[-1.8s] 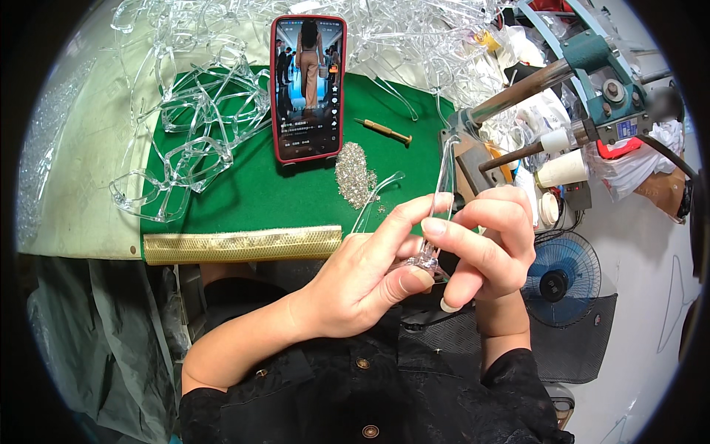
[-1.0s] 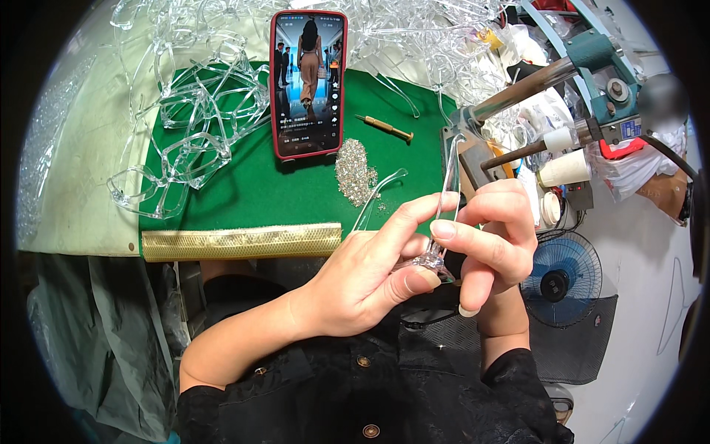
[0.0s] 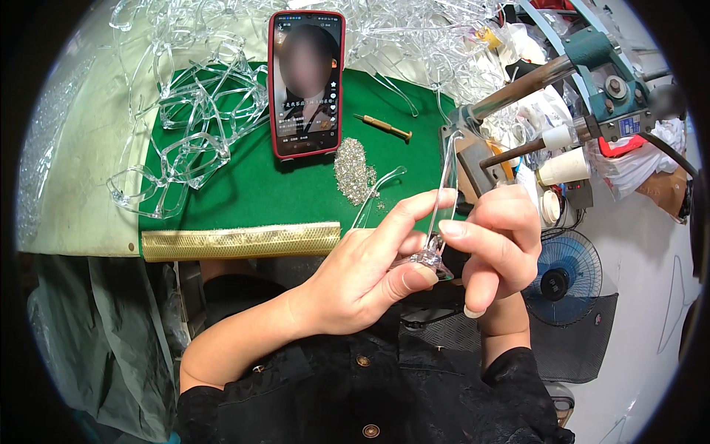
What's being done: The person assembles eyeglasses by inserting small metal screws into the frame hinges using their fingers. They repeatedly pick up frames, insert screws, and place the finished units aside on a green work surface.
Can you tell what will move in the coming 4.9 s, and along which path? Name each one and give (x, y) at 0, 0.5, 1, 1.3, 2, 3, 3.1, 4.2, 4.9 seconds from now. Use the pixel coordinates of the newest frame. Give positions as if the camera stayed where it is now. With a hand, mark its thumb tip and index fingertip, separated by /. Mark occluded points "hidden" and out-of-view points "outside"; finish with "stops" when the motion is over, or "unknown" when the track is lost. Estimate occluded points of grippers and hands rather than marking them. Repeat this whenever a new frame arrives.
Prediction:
clear plastic eyeglass frame: (430, 250) (429, 252) (429, 251) (429, 251) (490, 212) (539, 156) (538, 155) (530, 150) (73, 197)
black press lever with red knob: (669, 152) (669, 152) (669, 152) (669, 152) (669, 152) (669, 152) (669, 152) (682, 159) hidden
left hand: (436, 279)/(436, 190) (434, 282)/(433, 188) (433, 281)/(432, 189) (434, 281)/(433, 189) (495, 254)/(484, 152) (522, 175)/(510, 167) (522, 174)/(510, 167) (523, 177)/(509, 169) (52, 199)/(70, 191)
right hand: (454, 323)/(441, 226) (448, 316)/(437, 220) (437, 319)/(433, 215) (433, 317)/(434, 220) (515, 229)/(473, 202) (565, 151)/(549, 144) (564, 150)/(549, 144) (671, 192)/(673, 173) (496, 192)/(499, 189)

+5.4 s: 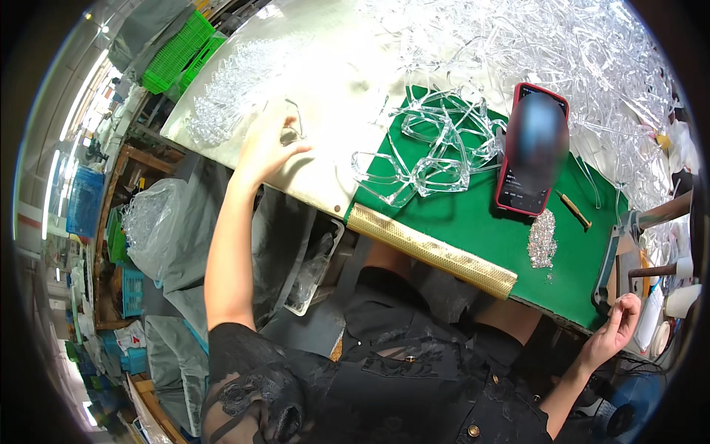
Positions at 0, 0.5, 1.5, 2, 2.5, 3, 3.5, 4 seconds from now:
clear plastic eyeglass frame: (284, 131) (296, 161) (464, 341) (527, 314) (524, 310) (528, 314) stops
left hand: (302, 136)/(291, 119) (322, 179)/(313, 132) (455, 385)/(521, 285) (513, 363)/(549, 229) (506, 353)/(551, 238) (511, 356)/(559, 251) (511, 357)/(558, 253) (522, 344)/(567, 263)
right hand: (618, 306)/(620, 304) (610, 303)/(612, 300) (545, 311)/(557, 295) (558, 290)/(559, 286) (560, 292)/(561, 289) (553, 294)/(560, 290) stops

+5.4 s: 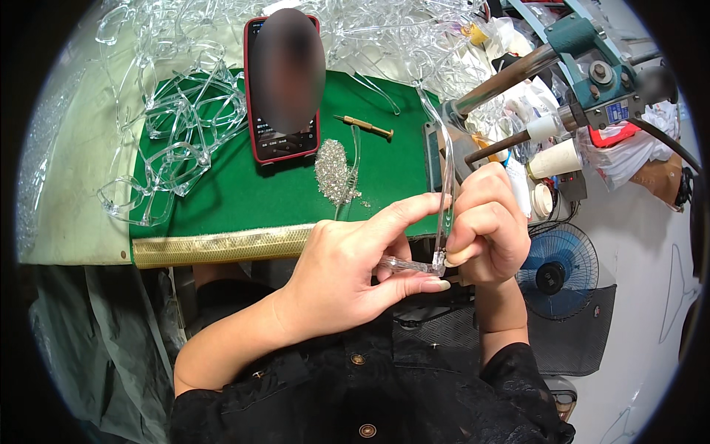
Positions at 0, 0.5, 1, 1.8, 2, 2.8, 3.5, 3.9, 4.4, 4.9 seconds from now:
clear plastic eyeglass frame: (427, 262) (427, 261) (437, 255) (422, 260) (422, 260) (431, 251) (520, 167) (530, 156) (527, 147) (527, 146)
left hand: (421, 286)/(428, 199) (419, 280)/(432, 196) (436, 285)/(440, 193) (424, 285)/(431, 191) (426, 285)/(432, 192) (429, 271)/(440, 181) (502, 181)/(511, 165) (510, 170)/(521, 159) (515, 164)/(519, 158) (519, 159)/(521, 152)
right hand: (432, 265)/(446, 234) (433, 261)/(450, 230) (441, 266)/(457, 237) (433, 264)/(447, 238) (434, 263)/(447, 239) (442, 254)/(461, 223) (553, 171)/(534, 142) (561, 161)/(545, 136) (556, 151)/(541, 139) (679, 177)/(673, 142)

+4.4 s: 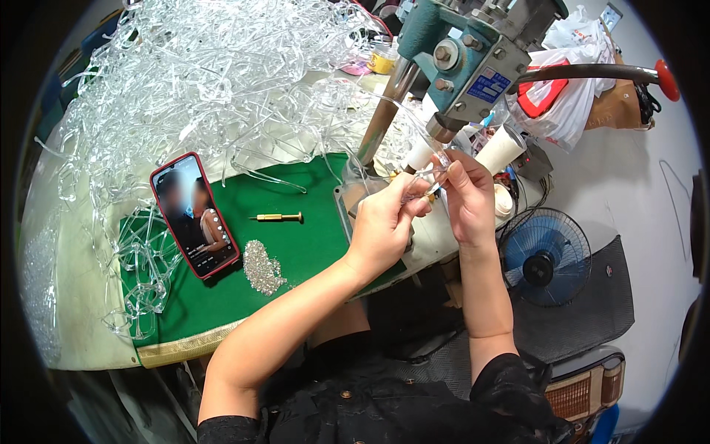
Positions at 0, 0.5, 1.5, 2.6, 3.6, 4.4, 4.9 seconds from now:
clear plastic eyeglass frame: (433, 171) (425, 168) (79, 325) hidden (79, 329) stops
clear plastic eyeglass frame: (135, 314) (135, 314) (135, 314) (53, 342) (203, 366) (206, 338) (258, 395)
black press lever with red knob: (599, 71) (594, 72) (503, 86) stops
left hand: (419, 198)/(422, 189) (423, 190)/(425, 180) (77, 334)/(76, 315) unknown
right hand: (454, 164)/(436, 159) (620, 102)/(596, 63) (369, 243)/(371, 233) (191, 368)/(148, 342) (320, 287)/(309, 279) (317, 293)/(317, 285) (313, 280)/(316, 279)

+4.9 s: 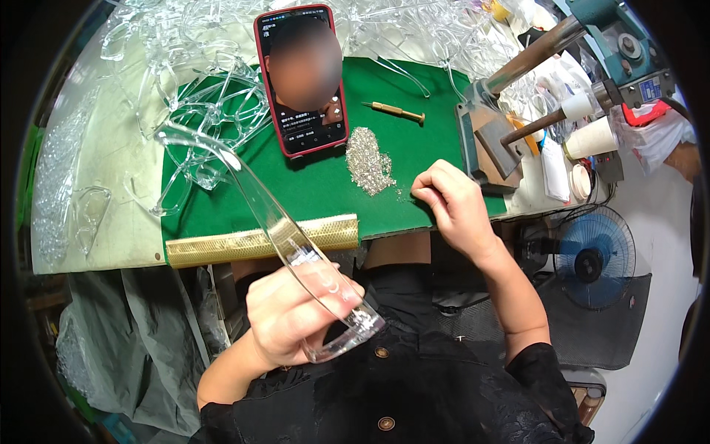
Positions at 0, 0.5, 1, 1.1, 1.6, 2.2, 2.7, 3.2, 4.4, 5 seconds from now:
clear plastic eyeglass frame: (346, 322) (337, 306) (340, 299) (339, 296) (368, 297) (469, 257) (473, 248) (476, 248) (471, 239) (471, 243)
left hand: (348, 315)/(348, 288) (327, 284)/(335, 270) (325, 277)/(333, 265) (325, 278)/(333, 264) (363, 286)/(370, 262) (415, 262)/(451, 248) (406, 260)/(445, 244) (408, 260)/(447, 245) (442, 252)/(455, 241) (451, 254)/(476, 236)
right hand: (421, 191)/(426, 190) (427, 202)/(428, 197) (414, 201)/(421, 195) (415, 201)/(423, 195) (440, 197)/(444, 200) (493, 263)/(500, 230) (481, 245)/(496, 222) (491, 243)/(498, 221) (502, 230)/(508, 208) (517, 228)/(517, 209)

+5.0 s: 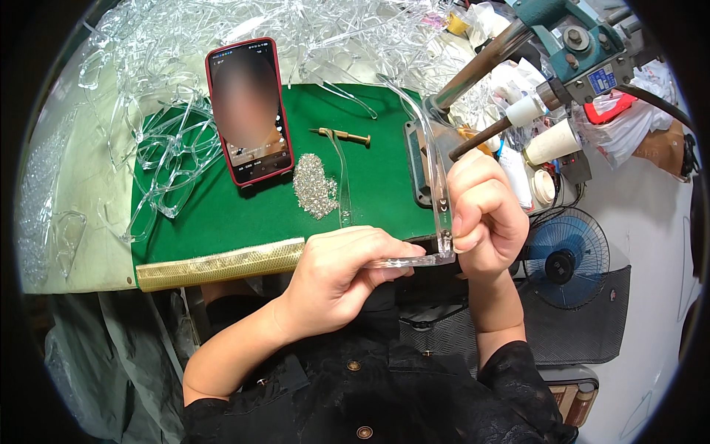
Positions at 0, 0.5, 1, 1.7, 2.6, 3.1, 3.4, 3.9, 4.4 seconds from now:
clear plastic eyeglass frame: (428, 258) (485, 182) (515, 135) (511, 165) (190, 325) (213, 321) (209, 317) (218, 311) (351, 283)
left hand: (393, 270)/(415, 251) (454, 197)/(464, 188) (493, 145)/(500, 137) (468, 193)/(487, 157) (138, 324)/(140, 272) (223, 349)/(194, 221) (220, 346)/(192, 219) (226, 342)/(202, 217) (374, 325)/(347, 214)
right hand: (445, 241)/(450, 222) (522, 158)/(512, 152) (632, 136)/(628, 121) (634, 144)/(631, 113) (371, 236)/(364, 214) (366, 225)/(371, 216) (361, 221)/(369, 214) (355, 216)/(364, 212) (392, 219)/(399, 217)

